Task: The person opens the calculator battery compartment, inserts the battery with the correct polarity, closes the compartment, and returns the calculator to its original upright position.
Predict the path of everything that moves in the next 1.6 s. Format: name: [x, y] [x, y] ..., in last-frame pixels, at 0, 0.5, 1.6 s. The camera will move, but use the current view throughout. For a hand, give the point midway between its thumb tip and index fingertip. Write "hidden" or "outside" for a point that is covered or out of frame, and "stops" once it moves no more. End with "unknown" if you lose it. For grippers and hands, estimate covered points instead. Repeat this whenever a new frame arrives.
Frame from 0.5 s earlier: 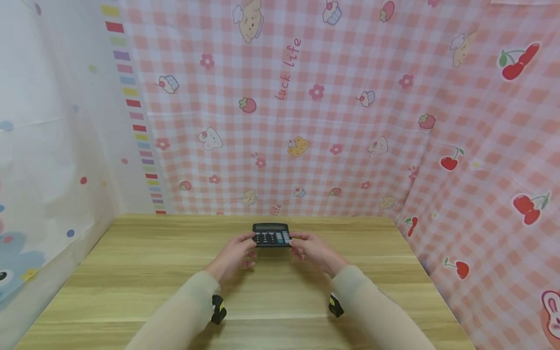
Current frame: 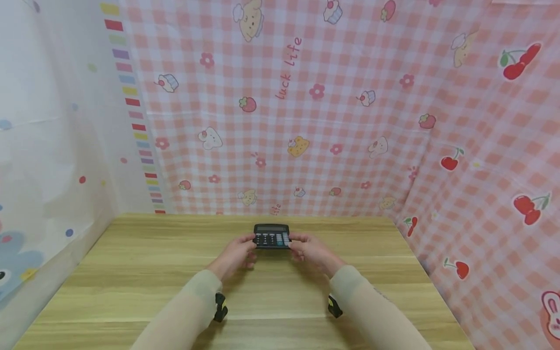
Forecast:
left hand: [255, 237] [256, 242] [258, 252]
right hand: [287, 238] [286, 241] [284, 250]

